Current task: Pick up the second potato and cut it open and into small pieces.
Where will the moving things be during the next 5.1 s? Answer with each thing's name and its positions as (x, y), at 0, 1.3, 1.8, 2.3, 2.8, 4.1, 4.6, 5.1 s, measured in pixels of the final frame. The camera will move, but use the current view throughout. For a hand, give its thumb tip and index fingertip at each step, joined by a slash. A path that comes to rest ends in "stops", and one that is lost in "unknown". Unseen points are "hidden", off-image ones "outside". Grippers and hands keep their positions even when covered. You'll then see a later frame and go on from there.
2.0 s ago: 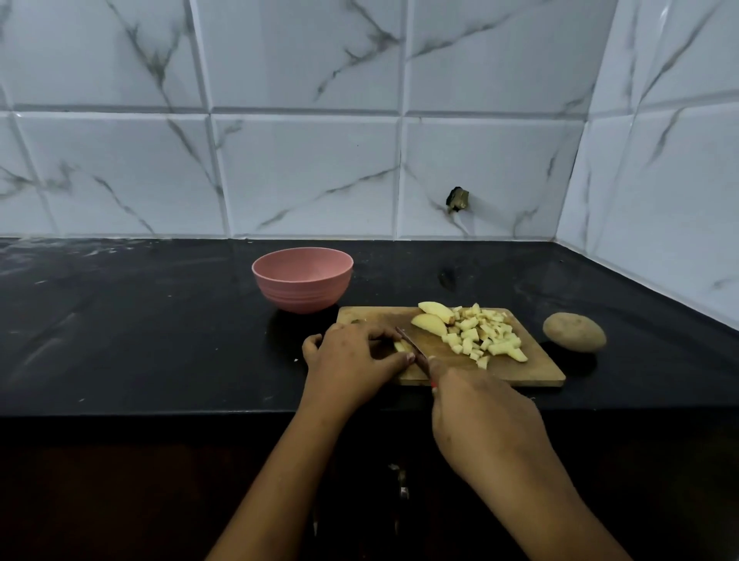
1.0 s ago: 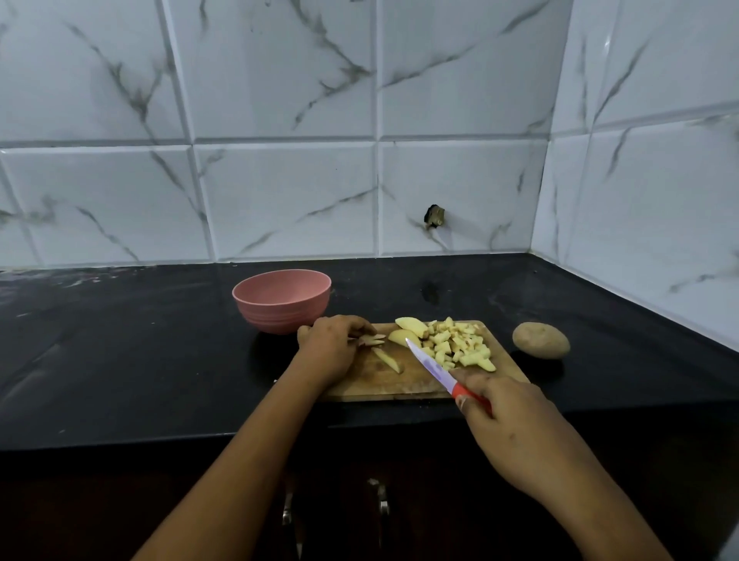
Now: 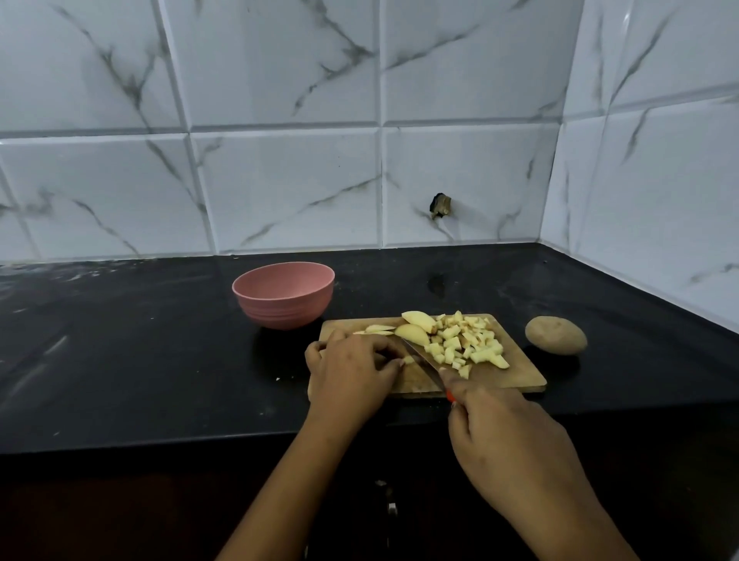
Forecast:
red-handled knife: (431, 371) (419, 364) (401, 365) (405, 373) (418, 367) (444, 358) (433, 361) (434, 357)
peeled potato strip: (404, 361) (396, 363) (391, 364) (390, 365) (387, 364) hidden hidden hidden
left hand: (402, 347)/(401, 343) (394, 346)/(394, 349) (386, 351)/(391, 361) (383, 354)/(387, 353) (382, 352)/(385, 351) (393, 345)/(393, 342) (359, 325)/(364, 310) (364, 323)/(367, 307)
right hand: (449, 380)/(432, 333) (439, 385)/(423, 322) (424, 386)/(403, 331) (426, 391)/(406, 334) (438, 375)/(420, 323) (468, 370)/(447, 346) (448, 372)/(429, 341) (453, 374)/(432, 344)

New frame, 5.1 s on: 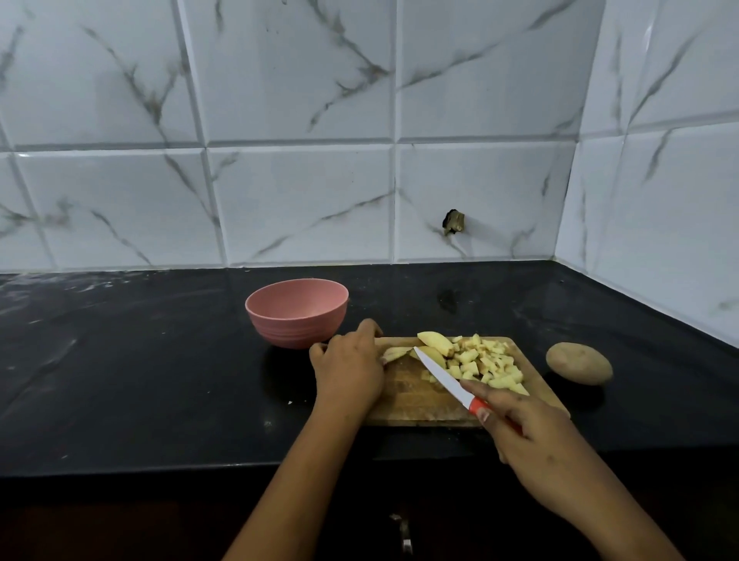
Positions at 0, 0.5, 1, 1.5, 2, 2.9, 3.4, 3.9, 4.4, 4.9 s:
red-handled knife: (454, 386) (439, 394) (426, 394) (411, 396) (410, 399) (410, 402) (408, 402) (475, 377) (466, 387) (449, 382)
thin potato strip: (391, 357) (406, 385) (401, 387) (398, 390) (393, 392) (388, 393) (390, 393) hidden hidden hidden
tapered potato sliver: (400, 349) (400, 349) (400, 349) (400, 349) (400, 349) (400, 349) (400, 349) (401, 351) (401, 353) (401, 382)
left hand: (379, 345)/(382, 329) (400, 374)/(406, 373) (396, 380)/(391, 367) (392, 384)/(379, 364) (390, 390)/(371, 367) (388, 393)/(370, 372) (386, 392)/(365, 376) (417, 365)/(417, 350) (394, 345)/(403, 338) (388, 375)/(396, 365)
right hand: (474, 405)/(452, 371) (456, 407)/(444, 358) (449, 409)/(427, 355) (439, 422)/(417, 365) (428, 427)/(414, 365) (429, 418)/(411, 369) (429, 422)/(408, 376) (496, 393)/(478, 365) (484, 390)/(463, 365) (467, 380)/(448, 361)

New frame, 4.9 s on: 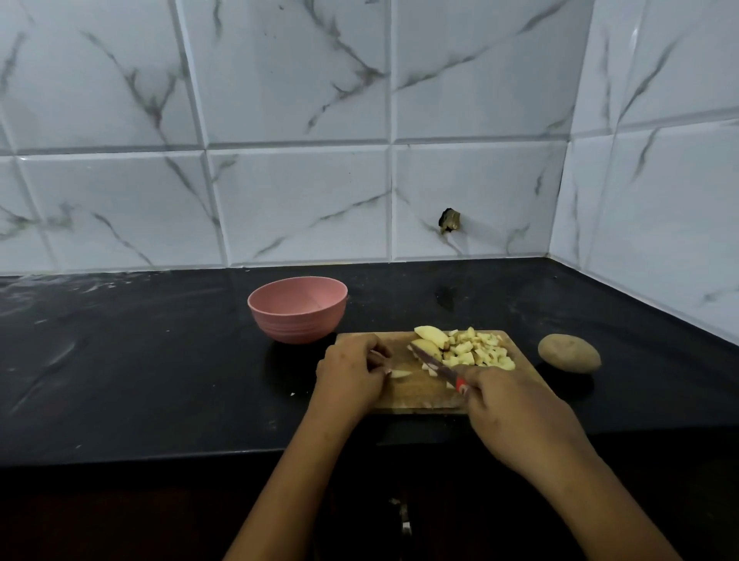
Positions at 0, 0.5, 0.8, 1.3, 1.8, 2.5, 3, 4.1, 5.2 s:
red-handled knife: (443, 371) (418, 379) (419, 377) (402, 381) (448, 366) (470, 365) (458, 355) (434, 369) (398, 366)
peeled potato wedge: (426, 348) (426, 348) (426, 348) (426, 348) (426, 348) (428, 343) (389, 320) (398, 371) (392, 371)
left hand: (386, 366)/(393, 357) (391, 372)/(389, 361) (389, 374)/(384, 365) (380, 373)/(377, 367) (410, 358)/(409, 348) (413, 340)/(420, 335) (384, 317)/(379, 321) (369, 362)/(391, 366) (396, 364)/(386, 357)
right hand: (461, 369)/(443, 352) (438, 394)/(415, 357) (445, 392)/(426, 337) (432, 409)/(409, 350) (472, 375)/(458, 344) (490, 385)/(479, 357) (474, 369)/(462, 343) (453, 370)/(436, 345) (426, 380)/(401, 342)

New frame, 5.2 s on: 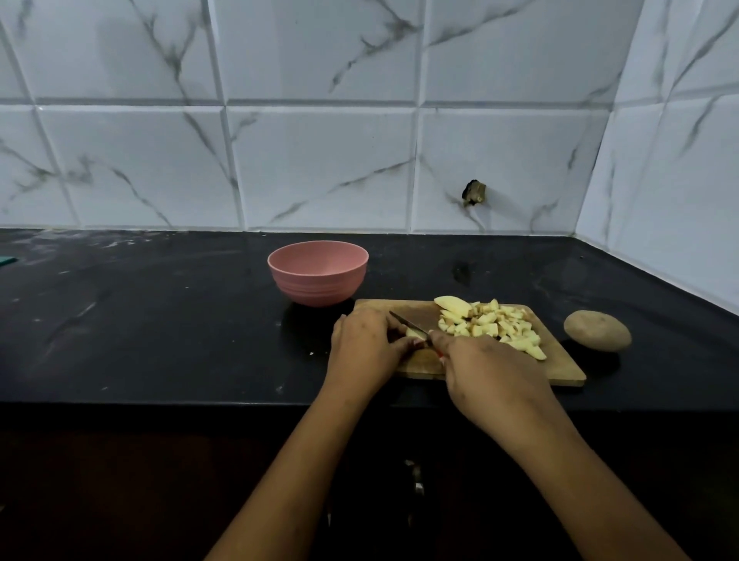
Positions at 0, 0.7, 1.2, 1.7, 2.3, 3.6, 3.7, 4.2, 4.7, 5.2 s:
red-handled knife: (420, 332) (469, 351) (433, 346) (416, 336) (474, 303) (459, 345) (457, 348) (464, 346) (445, 353) (443, 354)
potato stick: hidden (435, 329) (435, 329) (435, 329) (435, 329) (431, 339) (431, 339) (428, 340) (425, 339) (419, 340)
left hand: (418, 331)/(407, 324) (417, 332)/(409, 324) (411, 333)/(407, 327) (408, 333)/(404, 329) (427, 331)/(424, 306) (427, 339)/(417, 341) (426, 339)/(416, 341) (431, 340)/(420, 346) (427, 338)/(418, 340) (417, 336)/(413, 342)
right hand: (449, 347)/(424, 308) (488, 352)/(468, 317) (455, 348)/(436, 311) (452, 366)/(426, 309) (497, 325)/(477, 300) (480, 354)/(461, 322) (474, 354)/(457, 319) (486, 355)/(472, 310) (470, 369)/(451, 319) (463, 358)/(446, 319)

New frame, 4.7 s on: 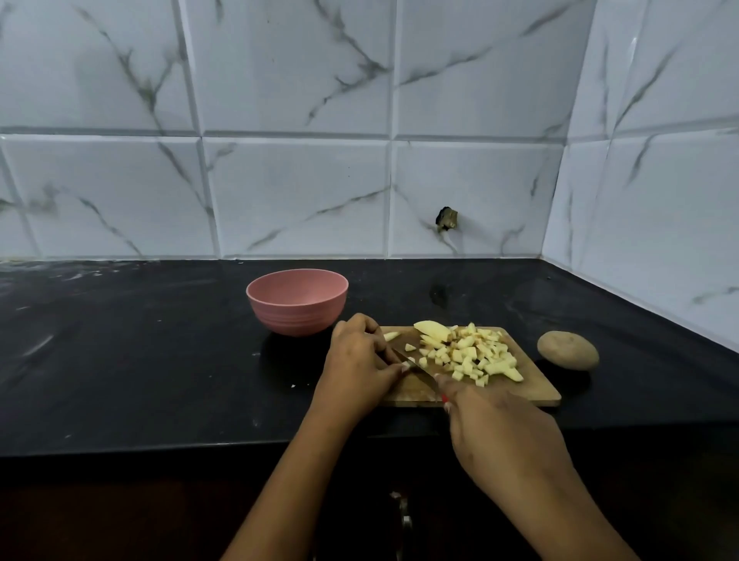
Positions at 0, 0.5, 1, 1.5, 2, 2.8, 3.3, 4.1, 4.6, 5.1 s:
red-handled knife: (427, 379) (425, 381) (428, 370) (405, 373) (438, 377) (447, 364) (444, 366) (456, 370) (452, 369) (448, 369)
short potato sliver: (390, 335) (390, 335) (390, 335) (390, 335) (390, 335) (390, 337) (398, 342) (400, 318) (394, 330) (391, 336)
left hand: (409, 364)/(400, 367) (399, 363)/(395, 369) (401, 357)/(395, 356) (396, 356)/(390, 354) (379, 351)/(406, 344) (394, 340)/(392, 325) (387, 327)/(394, 324) (388, 313)/(384, 323) (386, 323)/(385, 329) (372, 345)/(399, 339)
right hand: (452, 395)/(431, 345) (444, 385)/(426, 346) (447, 372)/(432, 328) (426, 396)/(408, 346) (456, 381)/(443, 338) (465, 370)/(452, 332) (461, 377)/(450, 336) (474, 382)/(465, 344) (470, 382)/(462, 342) (463, 382)/(455, 344)

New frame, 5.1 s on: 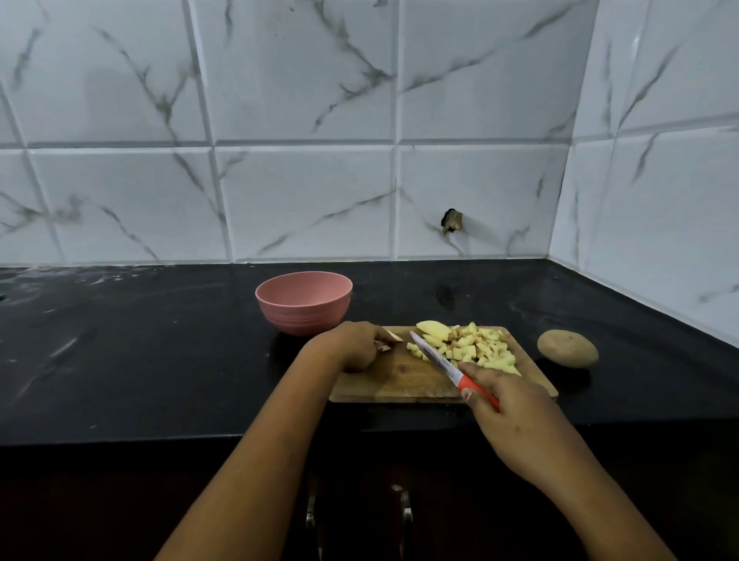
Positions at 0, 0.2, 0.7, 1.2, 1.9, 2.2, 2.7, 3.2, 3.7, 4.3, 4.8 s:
red-handled knife: (446, 365) (441, 363) (427, 373) (412, 375) (422, 369) (413, 373) (412, 373) (426, 378) (442, 363) (440, 366) (416, 368)
short potato sliver: (393, 335) (392, 336) (392, 336) (392, 336) (392, 336) (392, 336) (392, 336) (392, 336) (391, 334) (401, 355) (400, 362)
left hand: (375, 343)/(401, 338) (379, 349)/(392, 342) (392, 360)/(401, 353) (398, 365)/(397, 365) (395, 363)/(389, 353) (396, 365)/(380, 349) (390, 365)/(377, 344) (392, 360)/(374, 342) (388, 328)/(389, 306) (401, 351)/(395, 352) (398, 358)/(403, 359)
right hand: (460, 378)/(453, 342) (455, 376)/(446, 341) (442, 381)/(433, 344) (437, 409)/(417, 345) (446, 384)/(429, 331) (434, 394)/(415, 342) (437, 398)/(417, 339) (451, 388)/(428, 346) (460, 367)/(443, 335) (456, 369)/(443, 337) (445, 403)/(425, 342)

